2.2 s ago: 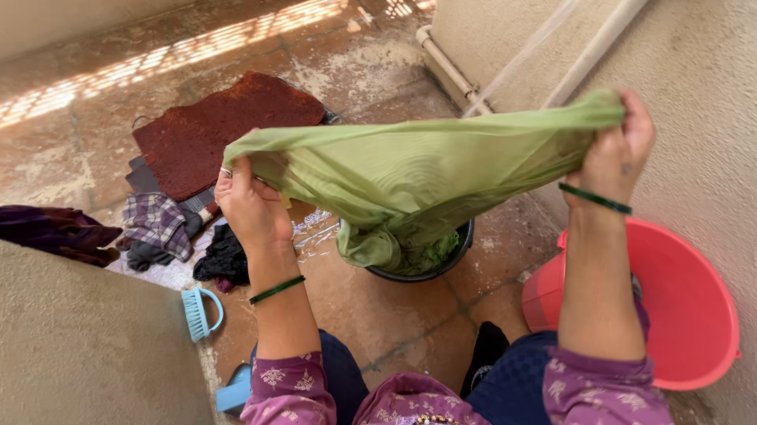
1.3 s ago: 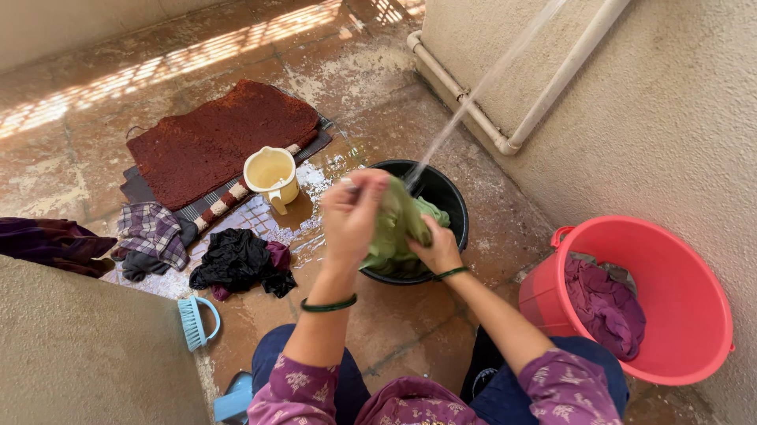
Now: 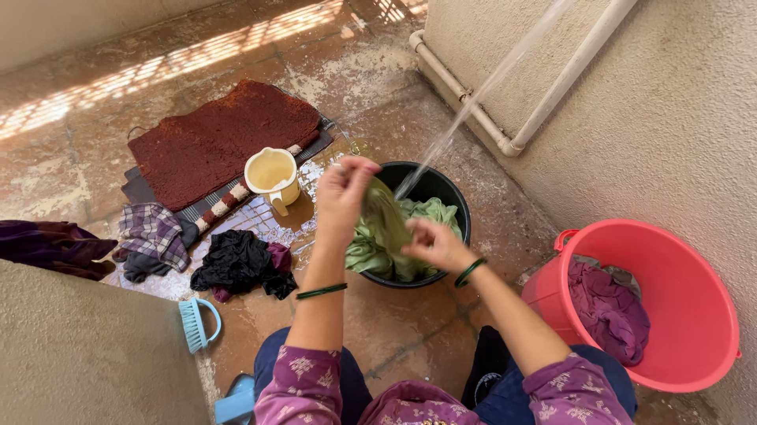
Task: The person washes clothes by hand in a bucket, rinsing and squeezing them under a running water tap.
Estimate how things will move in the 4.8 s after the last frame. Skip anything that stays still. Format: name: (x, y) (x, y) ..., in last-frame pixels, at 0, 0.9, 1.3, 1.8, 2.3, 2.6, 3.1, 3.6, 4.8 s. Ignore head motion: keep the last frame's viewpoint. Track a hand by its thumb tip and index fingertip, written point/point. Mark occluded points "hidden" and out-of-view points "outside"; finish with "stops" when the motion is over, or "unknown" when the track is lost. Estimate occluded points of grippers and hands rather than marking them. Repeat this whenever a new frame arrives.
light green cloth: (393, 233) (406, 211) (399, 240) (395, 233) (407, 206) (382, 232) (369, 229) (372, 229) (391, 236)
left hand: (370, 168)/(374, 168) (354, 165)/(342, 146) (449, 221)/(443, 210) (356, 187)/(370, 193) (228, 158)/(244, 163) (215, 161)/(228, 163) (439, 224)/(421, 172) (428, 249)/(430, 217) (439, 219)/(439, 207)
right hand: (407, 252)/(404, 232) (517, 184)/(507, 177) (447, 219)/(447, 215) (431, 247)/(426, 237) (602, 162)/(596, 154) (513, 230)/(518, 223) (442, 225)/(440, 217) (436, 240)/(436, 221) (462, 221)/(459, 201)

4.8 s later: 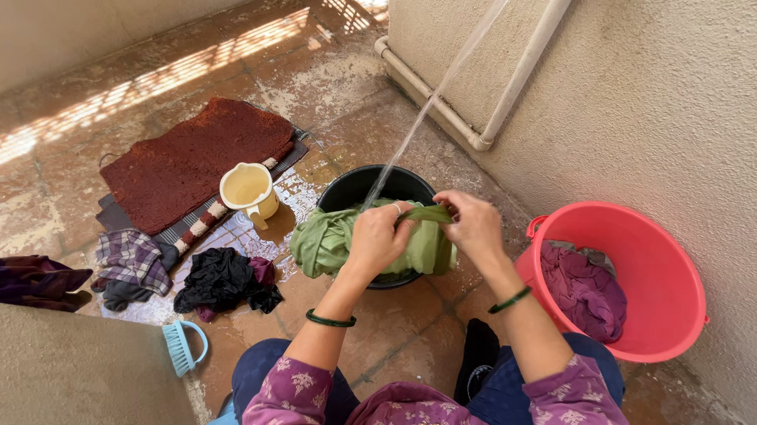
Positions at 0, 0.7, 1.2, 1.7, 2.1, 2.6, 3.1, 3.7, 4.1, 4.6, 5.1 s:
light green cloth: (373, 240) (378, 214) (393, 234) (358, 241) (376, 237) (366, 231) (348, 242) (352, 241) (345, 250) (383, 245) (432, 237)
left hand: (417, 218)/(416, 207) (195, 187)/(209, 186) (279, 191)/(270, 164) (423, 223)/(415, 220) (333, 187)/(332, 193) (259, 187)/(260, 191) (192, 193)/(191, 196) (408, 218)/(411, 215) (399, 229)/(396, 229) (400, 253)/(392, 254) (308, 225)/(303, 217)
right hand: (443, 218)/(437, 199) (572, 172)/(583, 158) (530, 186)/(529, 183) (430, 226)/(430, 213) (465, 229)/(460, 222) (489, 214)/(487, 209) (505, 239)/(507, 228) (412, 225)/(413, 203) (394, 240)/(398, 218) (444, 219)/(439, 222) (579, 195)/(570, 195)

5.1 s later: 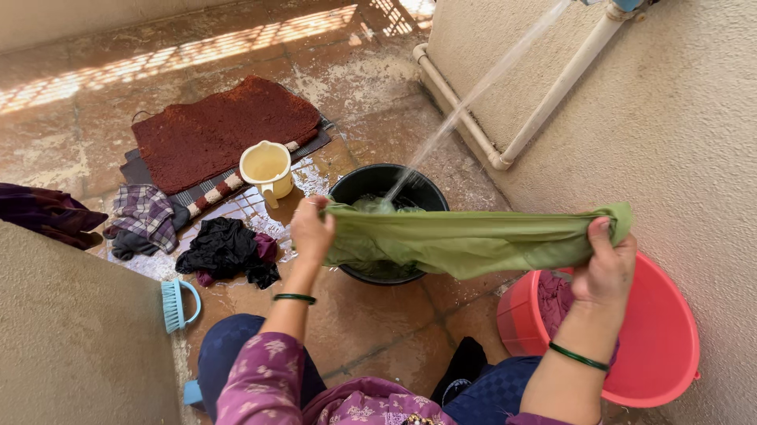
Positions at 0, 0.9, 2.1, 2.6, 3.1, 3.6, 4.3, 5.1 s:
light green cloth: (450, 240) (399, 245) (410, 246) (451, 246) (409, 237) (456, 242) (399, 240) (409, 247)
left hand: (328, 211)/(324, 202) (448, 234)/(435, 219) (448, 230)/(453, 215) (418, 233)/(417, 227) (473, 215)/(468, 207) (433, 244)/(423, 234) (435, 205)/(434, 196) (435, 236)/(439, 207)
right hand: (602, 220)/(593, 219) (446, 239)/(452, 229) (459, 227)/(467, 214) (534, 226)/(550, 220) (478, 240)/(496, 195) (541, 220)/(562, 213) (485, 236)/(486, 206) (460, 228)/(470, 216)

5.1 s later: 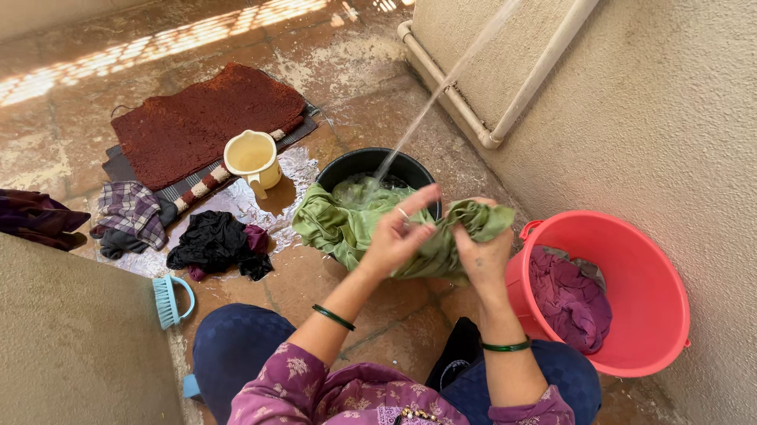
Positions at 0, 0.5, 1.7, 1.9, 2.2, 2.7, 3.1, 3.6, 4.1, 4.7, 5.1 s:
light green cloth: (402, 236) (444, 238) (448, 227) (405, 236) (420, 241) (447, 232) (425, 241) (447, 226) (430, 240) (427, 226) (428, 237)
left hand: (428, 225)/(431, 195) (371, 222)/(370, 225) (375, 192)/(377, 187) (452, 214)/(454, 208) (454, 226)/(442, 211) (370, 184)/(369, 183) (445, 229)/(443, 207) (427, 198)/(427, 197) (436, 238)/(431, 221) (413, 200)/(413, 189) (453, 234)/(443, 203)
right hand: (453, 217)/(463, 204) (519, 207)/(538, 201) (550, 221)/(554, 209) (456, 237)/(486, 197) (452, 227)/(465, 205) (535, 228)/(549, 215) (461, 222)/(483, 197) (513, 218)/(540, 188) (466, 222)/(482, 207) (468, 237)/(480, 200) (454, 221)/(477, 203)

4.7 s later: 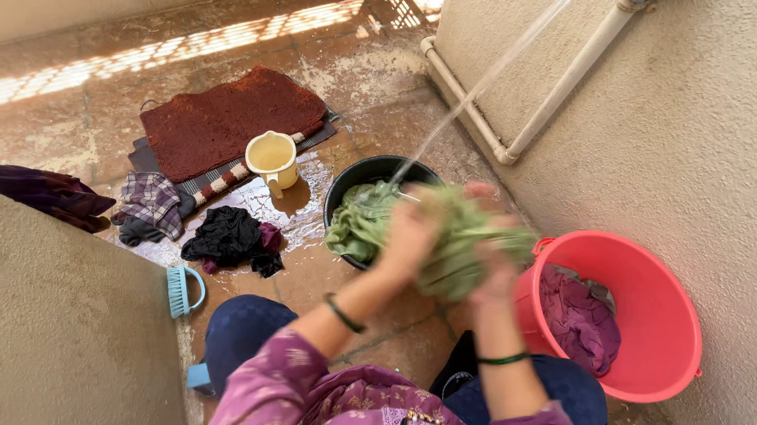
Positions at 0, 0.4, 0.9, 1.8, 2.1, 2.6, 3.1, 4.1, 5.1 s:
light green cloth: (440, 236) (440, 247) (505, 254) (426, 253) (458, 250) (465, 242) (470, 240) (428, 251) (483, 242)
left hand: (428, 210)/(428, 199) (466, 246)/(457, 214) (417, 258)/(406, 252) (466, 214)/(459, 209) (450, 243)/(445, 227) (435, 227)/(430, 221) (406, 223)/(410, 216) (433, 229)/(449, 206) (413, 244)/(410, 238)
right hand: (482, 249)/(495, 214) (468, 233)/(491, 217) (614, 241)/(652, 234) (443, 254)/(483, 209) (488, 232)/(510, 214) (516, 226)/(546, 211) (526, 222)/(554, 211) (439, 238)/(464, 187) (540, 219)/(578, 192)

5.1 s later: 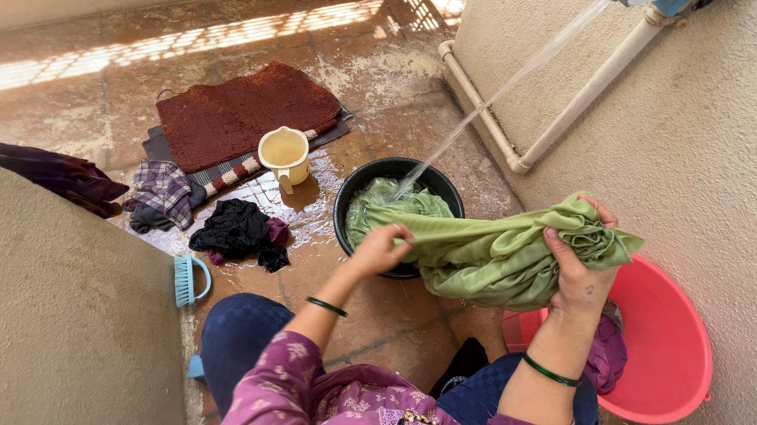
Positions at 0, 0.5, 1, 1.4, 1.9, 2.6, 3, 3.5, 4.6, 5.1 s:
light green cloth: (485, 248) (491, 250) (452, 237) (430, 257) (477, 249) (451, 243) (481, 240) (434, 252) (462, 243) (455, 243)
left hand: (413, 246)/(410, 240) (384, 251)/(371, 245) (415, 198)/(410, 186) (455, 230)/(452, 214) (388, 252)/(385, 244) (458, 251)/(451, 235) (388, 211)/(389, 215) (464, 224)/(453, 215) (323, 167)/(326, 166) (314, 162)/(317, 169)
right hand: (544, 228)/(583, 202) (542, 232)/(578, 204) (474, 239)/(508, 196) (446, 242)/(460, 218) (552, 234)/(578, 224) (484, 234)/(503, 219) (540, 241)/(571, 221) (456, 249)/(468, 219) (524, 232)/(541, 214) (503, 235)/(521, 214)

